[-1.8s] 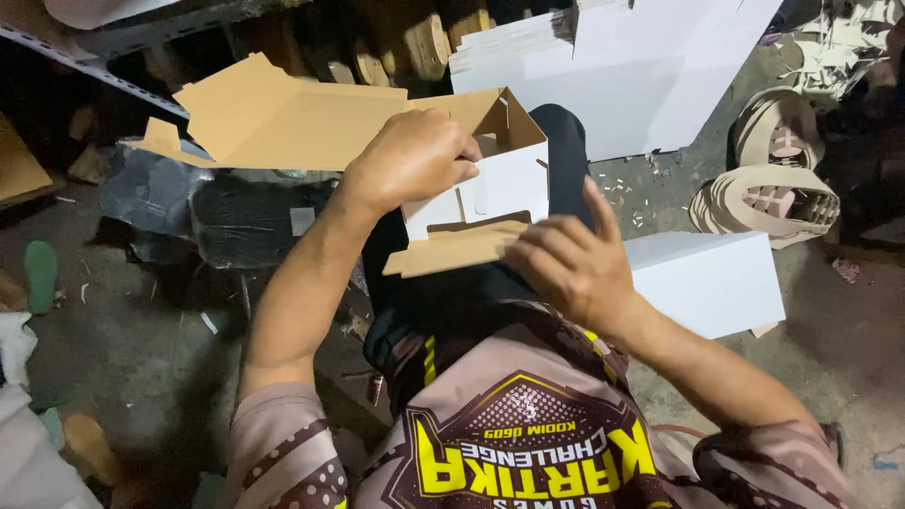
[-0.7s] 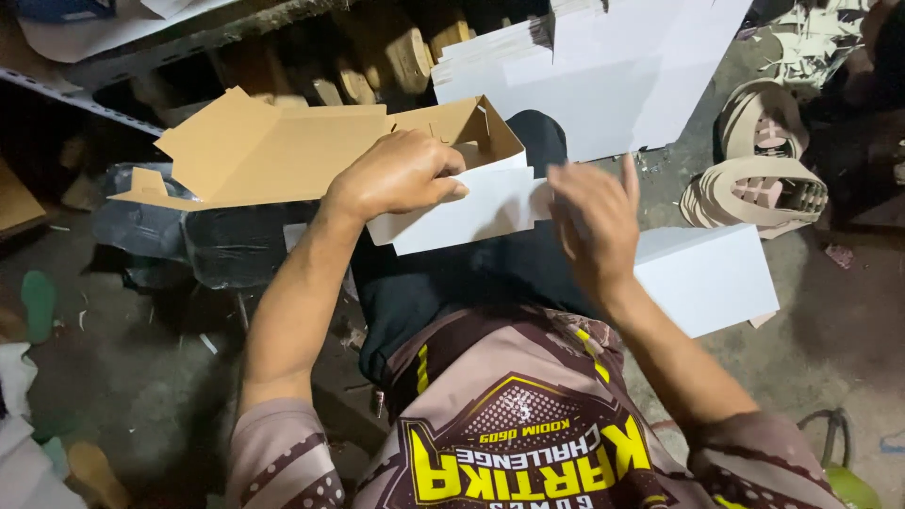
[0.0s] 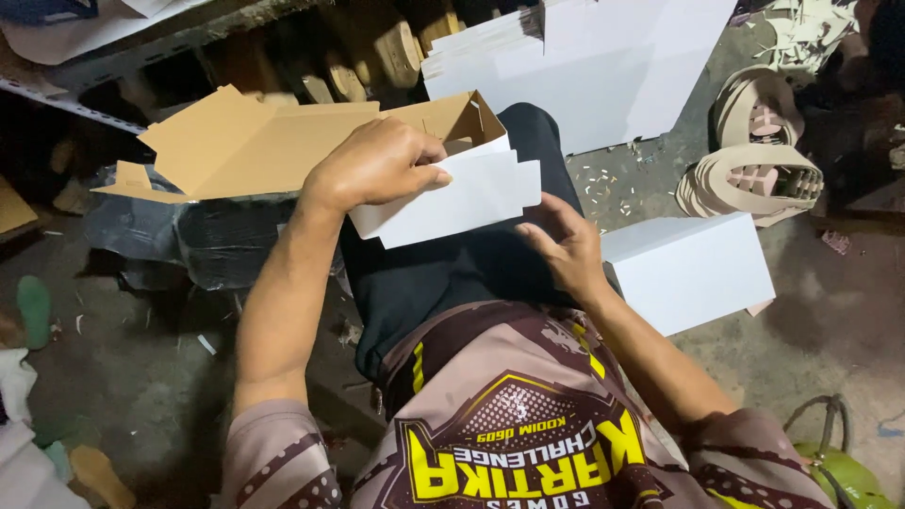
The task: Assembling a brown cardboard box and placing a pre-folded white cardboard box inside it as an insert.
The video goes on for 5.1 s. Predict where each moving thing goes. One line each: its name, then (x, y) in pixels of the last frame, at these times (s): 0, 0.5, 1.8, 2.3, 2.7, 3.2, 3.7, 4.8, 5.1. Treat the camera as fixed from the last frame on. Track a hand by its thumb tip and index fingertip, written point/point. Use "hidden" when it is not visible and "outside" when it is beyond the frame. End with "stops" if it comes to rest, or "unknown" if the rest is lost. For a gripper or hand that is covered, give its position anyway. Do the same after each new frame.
brown and white cardboard box with hinged lid: (376, 134) (376, 134) (374, 131) (374, 133) (371, 134) (371, 136) (352, 153) (360, 156) (362, 159)
left hand: (443, 176)/(439, 176) (437, 178)/(435, 178) (449, 172)/(446, 175) (452, 176)/(447, 180) (453, 176)/(446, 183) (453, 177)/(444, 185) (451, 175)/(453, 155) (398, 234)/(385, 207) (389, 236)/(375, 216)
right hand: (518, 229)/(532, 190) (517, 212)/(520, 200) (538, 213)/(542, 198) (520, 199)/(525, 176) (520, 178)/(525, 167) (528, 170)/(537, 150) (479, 167)/(477, 163) (493, 167)/(484, 162) (482, 177)/(478, 164)

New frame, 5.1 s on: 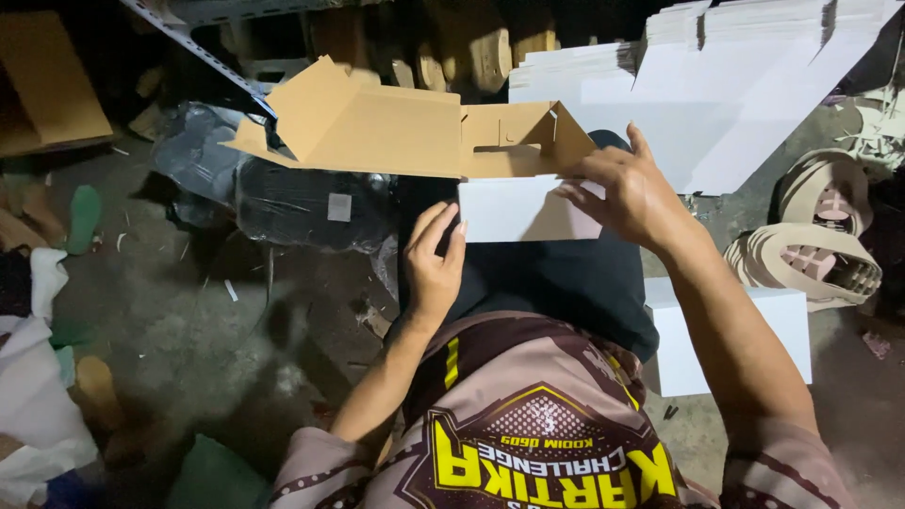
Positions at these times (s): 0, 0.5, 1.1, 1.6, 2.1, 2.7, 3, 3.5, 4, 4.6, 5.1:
brown and white cardboard box with hinged lid: (458, 147) (462, 147) (464, 144) (464, 145) (463, 145) (459, 159) (458, 173) stops
left hand: (462, 225)/(455, 203) (465, 244)/(454, 230) (463, 246)/(458, 232) (460, 245)/(461, 238) (456, 234)/(458, 233) (450, 258)/(453, 254) (455, 278)/(455, 273) (449, 273)/(450, 271) (446, 253)/(439, 240) (451, 255)/(441, 236) (451, 248)/(452, 231)
right hand: (566, 191)/(566, 178) (595, 247)/(636, 220) (599, 245)/(605, 230) (605, 240)/(599, 231) (603, 234)/(598, 225) (609, 264)/(601, 255) (615, 281)/(608, 274) (614, 274)/(605, 269) (601, 262)/(604, 248) (609, 258)/(613, 229) (610, 255)/(600, 233)

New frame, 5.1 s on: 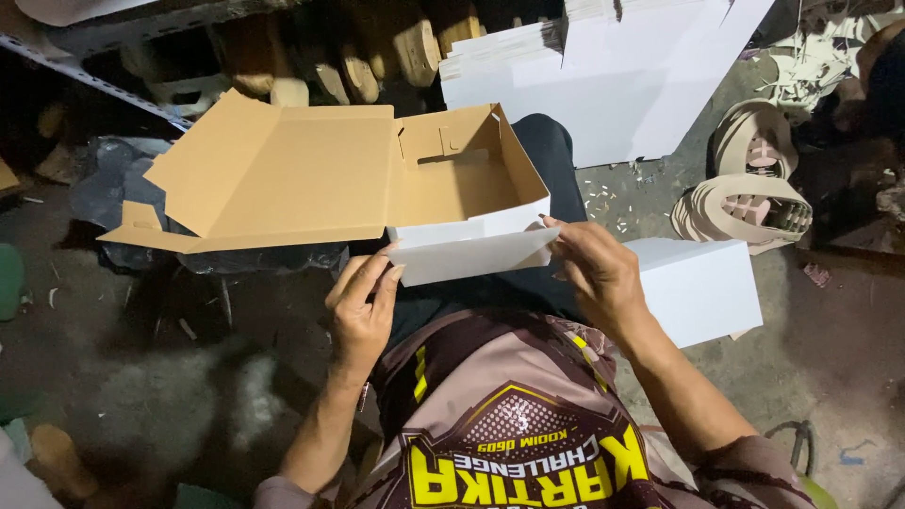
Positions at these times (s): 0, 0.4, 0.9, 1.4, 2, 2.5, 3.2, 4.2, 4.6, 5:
brown and white cardboard box with hinged lid: (390, 180) (390, 176) (393, 175) (400, 165) (404, 163) (398, 167) (399, 165) (397, 166) (405, 162) (395, 165)
left hand: (397, 265)/(395, 248) (395, 257)/(391, 250) (395, 246)/(364, 219) (392, 236)/(399, 212) (390, 232)/(388, 214) (509, 232)/(505, 200) (523, 233)/(525, 216) (532, 223)/(522, 214) (474, 231)/(469, 209) (427, 224)/(422, 221)
right hand: (558, 246)/(544, 226) (549, 230)/(541, 220) (558, 228)/(542, 171) (548, 206)/(529, 187) (536, 211)/(526, 189) (551, 229)/(546, 159) (544, 243)/(545, 231) (540, 238)/(538, 234) (534, 209)/(515, 176) (523, 200)/(524, 199)

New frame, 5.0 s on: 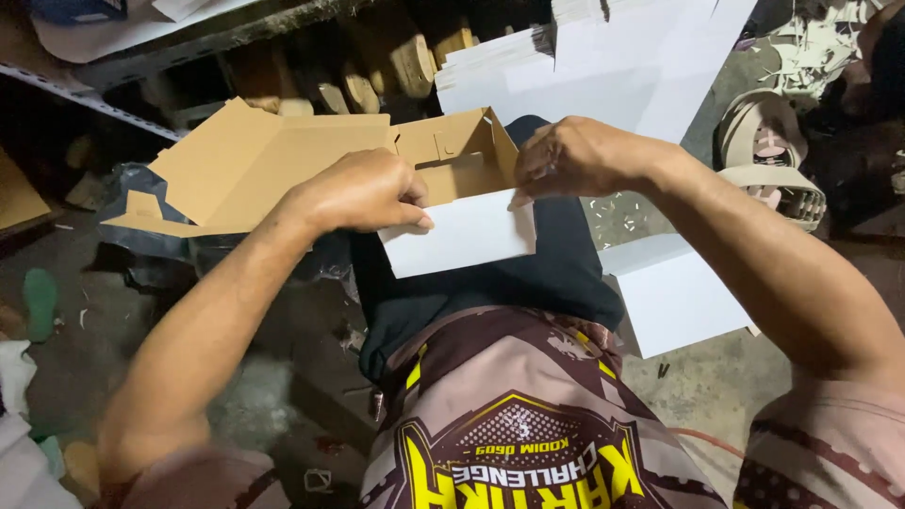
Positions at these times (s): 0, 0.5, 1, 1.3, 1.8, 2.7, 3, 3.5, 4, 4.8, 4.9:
brown and white cardboard box with hinged lid: (389, 170) (388, 166) (385, 171) (370, 116) (381, 111) (458, 120) (453, 122) (456, 123) (450, 128) stops
left hand: (423, 224)/(418, 223) (423, 232)/(420, 220) (364, 253)/(352, 287) (327, 193)/(310, 218) (297, 176)/(299, 175) (332, 98)/(336, 85) (334, 108)/(326, 150) (318, 197)/(321, 169) (366, 247)/(360, 219) (369, 276)/(366, 276) (374, 273)/(372, 278)
right hand: (515, 196)/(517, 196) (496, 212)/(512, 200) (488, 141)/(509, 158) (512, 114)/(521, 137) (573, 78)/(617, 31) (579, 206)/(577, 210) (577, 202)/(569, 193) (574, 201)/(571, 192) (566, 196)/(570, 184) (422, 273)/(416, 269) (426, 278)/(420, 272)

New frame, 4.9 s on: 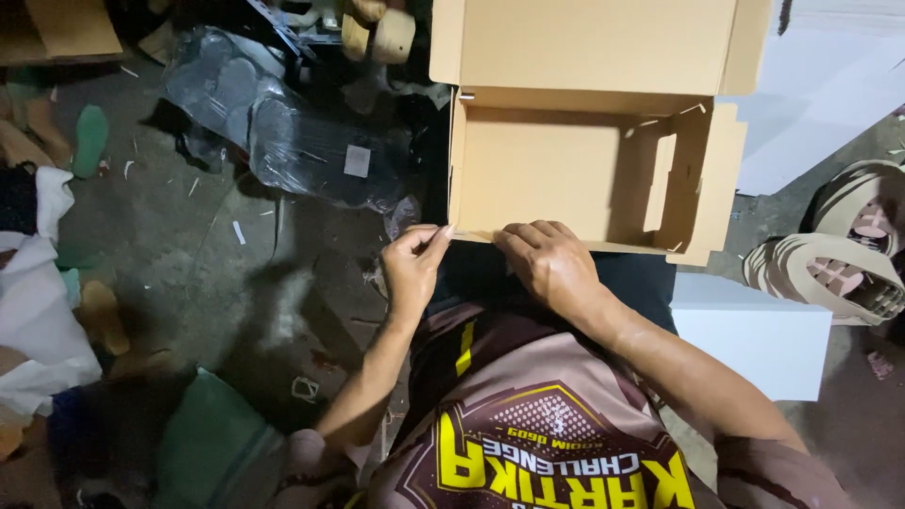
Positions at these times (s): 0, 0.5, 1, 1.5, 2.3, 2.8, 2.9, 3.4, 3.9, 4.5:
left hand: (452, 229)/(448, 233) (449, 230)/(447, 238) (449, 231)/(448, 239) (446, 229)/(446, 236) (464, 121)/(466, 96) (456, 125)/(470, 97) (454, 127)/(466, 99) (461, 128)/(473, 96) (464, 120)/(482, 108) (466, 120)/(487, 111)
right hand: (505, 252)/(500, 244) (461, 231)/(463, 230) (458, 238)/(460, 234) (460, 250)/(459, 238) (458, 245)/(456, 243) (482, 121)/(487, 118) (478, 125)/(484, 123) (483, 117)/(489, 115) stops

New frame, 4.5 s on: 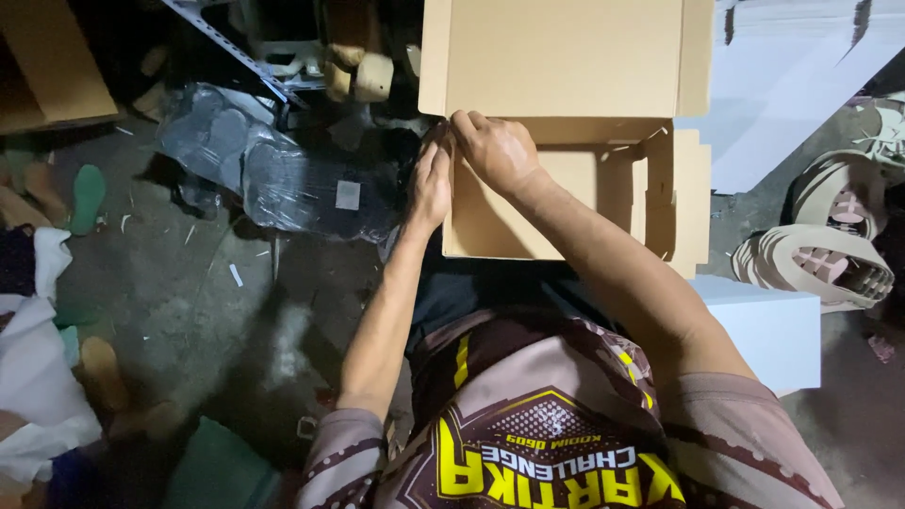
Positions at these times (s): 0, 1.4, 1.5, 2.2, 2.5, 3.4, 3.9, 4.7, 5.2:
brown and white cardboard box with hinged lid: (563, 127) (553, 132) (551, 130) (640, 107) (651, 143) (636, 146) (636, 145) (633, 131) (641, 142)
left hand: (442, 144)/(461, 134) (452, 191)/(428, 157) (466, 187)/(445, 159) (576, 223)/(542, 195) (512, 154)/(504, 156) (538, 158)/(542, 138) (567, 183)/(567, 187) (556, 189)/(546, 200) (569, 184)/(567, 195)
right hand: (458, 136)/(465, 133) (661, 114)/(678, 140) (658, 117)/(670, 144) (703, 137)/(695, 164) (647, 220)/(635, 238) (654, 233)/(651, 213) (579, 309)/(581, 291) (576, 187)/(607, 160) (641, 242)/(640, 226)

